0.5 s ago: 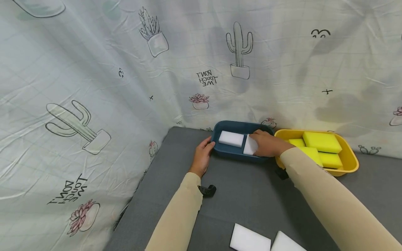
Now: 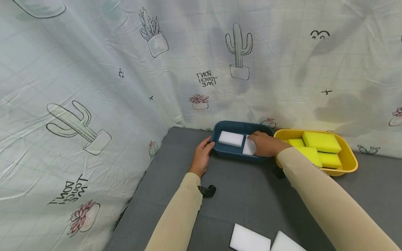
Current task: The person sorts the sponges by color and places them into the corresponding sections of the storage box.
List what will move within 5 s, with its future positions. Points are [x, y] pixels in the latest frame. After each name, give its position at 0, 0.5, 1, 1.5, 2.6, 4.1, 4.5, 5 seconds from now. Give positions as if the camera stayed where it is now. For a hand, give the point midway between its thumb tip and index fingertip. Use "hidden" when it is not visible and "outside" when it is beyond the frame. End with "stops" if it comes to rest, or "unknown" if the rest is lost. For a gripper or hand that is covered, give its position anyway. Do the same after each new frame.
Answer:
white sponge: [250, 239] [250, 239] [250, 239] [250, 239] [250, 239] [251, 236] [255, 226] [264, 201]
right hand: [249, 147] [249, 145] [251, 142] [256, 149] [243, 229] [242, 241] [247, 229] [259, 202]

